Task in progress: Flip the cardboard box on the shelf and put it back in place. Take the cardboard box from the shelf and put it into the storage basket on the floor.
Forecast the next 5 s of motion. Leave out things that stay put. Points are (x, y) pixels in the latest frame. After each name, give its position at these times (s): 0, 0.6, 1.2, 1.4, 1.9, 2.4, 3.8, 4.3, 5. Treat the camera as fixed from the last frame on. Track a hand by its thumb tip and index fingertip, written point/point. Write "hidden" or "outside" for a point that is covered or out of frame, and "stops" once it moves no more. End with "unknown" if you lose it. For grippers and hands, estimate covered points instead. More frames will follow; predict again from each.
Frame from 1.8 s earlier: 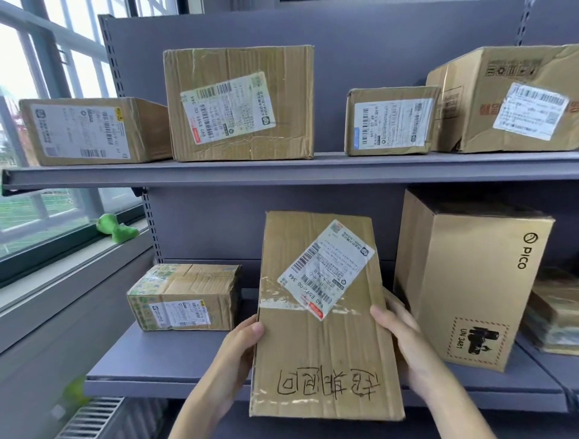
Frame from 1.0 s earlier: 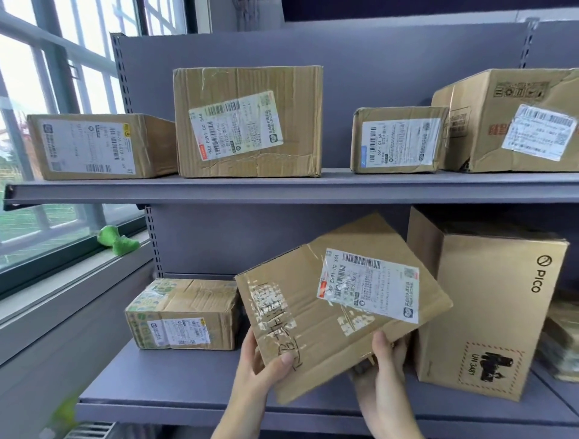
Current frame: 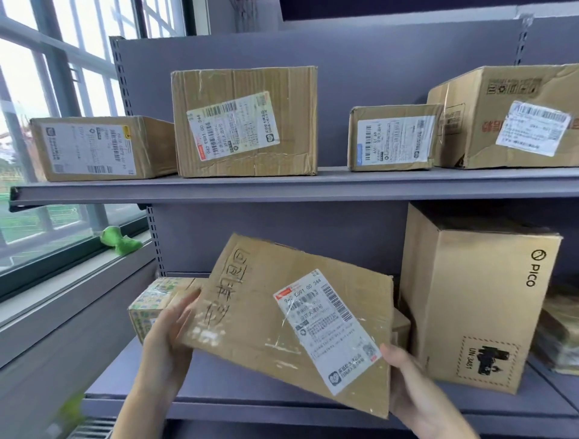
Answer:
cardboard box with black handwriting and diagonal label: (294, 321) (317, 303) (304, 304) (308, 326) (299, 356) (299, 363) (346, 430) outside outside
left hand: (188, 300)/(212, 286) (318, 361)/(274, 305) (271, 341)/(269, 307) (277, 351)/(272, 315) (270, 375)/(258, 337) (270, 378)/(258, 341) outside outside outside
right hand: (386, 374)/(347, 337) (317, 362)/(333, 347) (362, 380)/(348, 343) (342, 360)/(354, 351) (328, 385)/(341, 341) (330, 381)/(341, 346) outside unknown

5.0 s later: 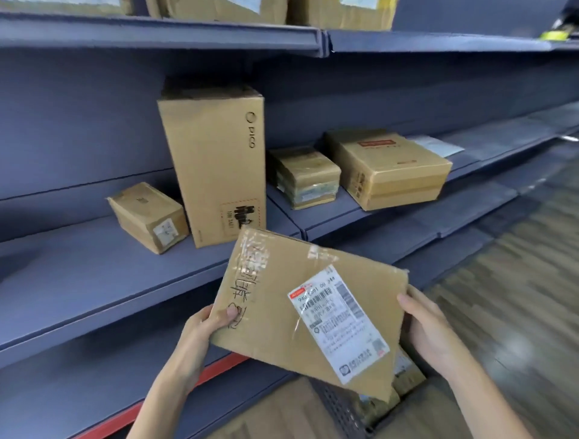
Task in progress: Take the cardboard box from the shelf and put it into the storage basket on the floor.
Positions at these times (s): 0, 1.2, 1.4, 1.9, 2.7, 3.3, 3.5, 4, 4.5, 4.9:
cardboard box with black handwriting and diagonal label: (312, 308) (490, 253) (485, 233) (483, 246) (438, 319) (402, 342) (396, 341) (395, 348) (400, 350) (400, 350)
left hand: (241, 315)/(247, 310) (453, 227)/(418, 226) (492, 236)/(449, 230) (495, 247)/(467, 248) (437, 333)/(418, 319) (399, 354)/(384, 346) (399, 359)/(388, 354) (398, 368)/(380, 359) (394, 350)/(380, 340) (399, 289)/(382, 281)
right hand: (398, 303)/(379, 279) (575, 277)/(530, 269) (563, 265)/(507, 261) (521, 253)/(501, 249) (456, 330)/(448, 320) (416, 345)/(412, 335) (414, 349)/(409, 336) (412, 358)/(411, 342) (410, 338)/(401, 317) (416, 283)/(401, 264)

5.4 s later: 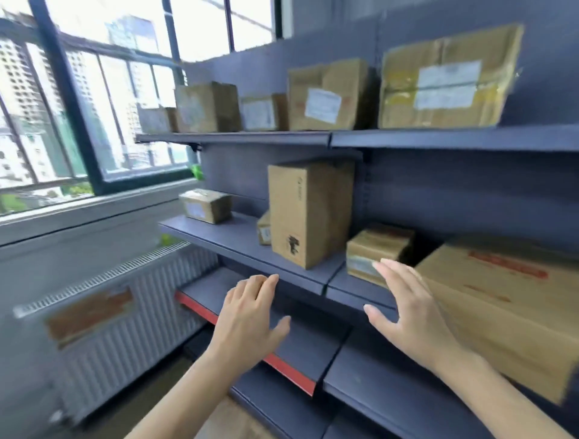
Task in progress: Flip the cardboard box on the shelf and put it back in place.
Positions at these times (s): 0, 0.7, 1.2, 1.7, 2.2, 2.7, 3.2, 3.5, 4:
small narrow cardboard box marked AEBE: (264, 228) (264, 228) (264, 228) (264, 228) (264, 228) (269, 223) (261, 224) (252, 223) (231, 196)
left hand: (287, 319)/(275, 286) (123, 270)/(137, 239) (167, 236)/(168, 214) (212, 218)/(214, 204) (222, 211)/(229, 201) (251, 218)/(259, 210) (252, 216)/(250, 222) (243, 216)/(245, 220) (217, 196)/(229, 195)
right hand: (369, 307)/(374, 269) (173, 256)/(185, 220) (206, 231)/(218, 209) (231, 224)/(244, 207) (244, 215)/(260, 202) (265, 215)/(286, 207) (257, 217)/(267, 216) (245, 219)/(251, 218) (224, 209)/(229, 195)

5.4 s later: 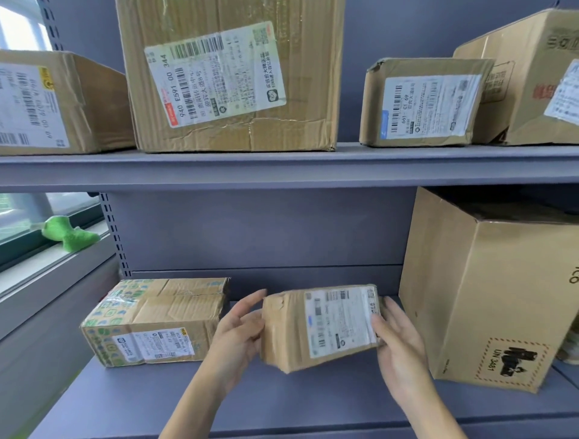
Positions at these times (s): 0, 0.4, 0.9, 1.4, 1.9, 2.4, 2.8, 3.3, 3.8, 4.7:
small narrow cardboard box marked AEBE: (320, 326) (323, 330) (312, 350) (306, 333) (297, 318) stops
large PICO cardboard box: (489, 290) (489, 290) (489, 290) (489, 290) (489, 290) (489, 290) (489, 290) (482, 290) (493, 312) (531, 316)
left hand: (270, 316)/(272, 293) (289, 315)/(296, 309) (269, 337)/(275, 317) (277, 333)/(289, 298) (262, 384)/(273, 336) (307, 328)/(320, 298) (393, 337)/(395, 299) (487, 348)/(465, 296) (515, 348)/(474, 309) (505, 249)/(487, 251)
right hand: (364, 329)/(372, 292) (359, 328)/(364, 294) (340, 354)/(346, 315) (328, 405)/(328, 345) (315, 322)/(318, 285) (398, 337)/(406, 293) (503, 360)/(511, 316) (569, 363)/outside outside outside

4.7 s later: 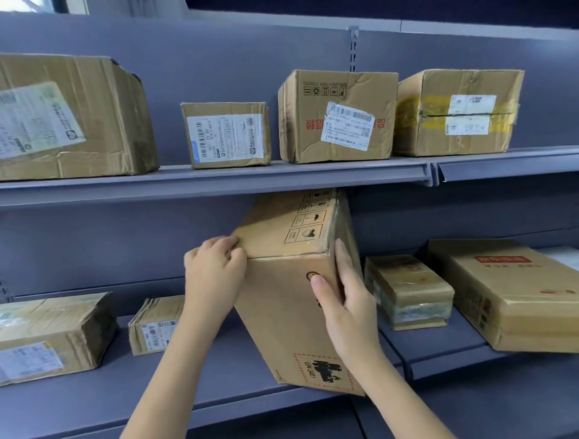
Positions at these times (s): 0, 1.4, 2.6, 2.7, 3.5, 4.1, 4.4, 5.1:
large PICO cardboard box: (299, 290) (328, 316) (307, 322) (307, 323) (304, 332) (292, 324) (297, 324) (296, 322)
left hand: (239, 240)/(251, 244) (252, 257)/(242, 274) (288, 304)/(263, 288) (289, 305)/(266, 288) (277, 330)/(256, 305) (276, 346)/(247, 293) (270, 353)/(217, 305) (250, 383)/(243, 364)
right hand: (312, 274)/(336, 233) (412, 326)/(411, 311) (374, 310)/(389, 290) (383, 292)/(400, 275) (341, 337)/(367, 295) (318, 344)/(331, 283) (329, 351)/(360, 291) (355, 387)/(346, 359)

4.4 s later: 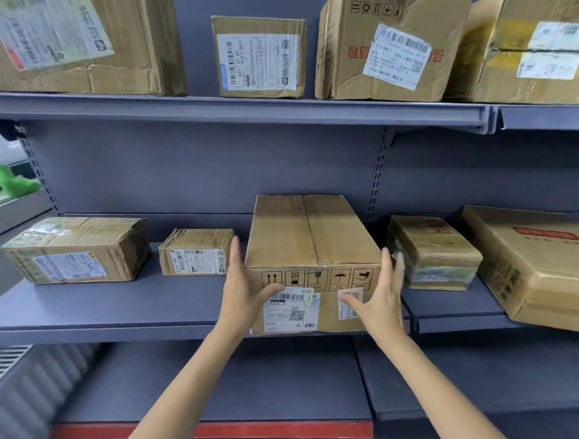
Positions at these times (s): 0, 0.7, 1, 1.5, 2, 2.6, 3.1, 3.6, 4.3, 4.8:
small cardboard box wrapped in shiny tape: (434, 253) (434, 253) (434, 253) (434, 253) (434, 253) (434, 253) (438, 250) (454, 252) (497, 261) (546, 230)
left hand: (284, 287)/(238, 238) (263, 310)/(258, 294) (259, 318)/(259, 299) (268, 341)/(261, 314) (399, 375)/(371, 341) (448, 310)/(427, 284) (427, 273)/(418, 259) (447, 268)/(430, 238) (544, 246)/(551, 206) (539, 245)/(491, 215)
right hand: (340, 294)/(380, 242) (360, 330)/(356, 305) (358, 335)/(356, 312) (392, 339)/(391, 312) (506, 365)/(487, 343) (518, 318)/(510, 302) (462, 278)/(472, 262) (467, 284)/(477, 242) (537, 284)/(542, 224) outside/(562, 244)

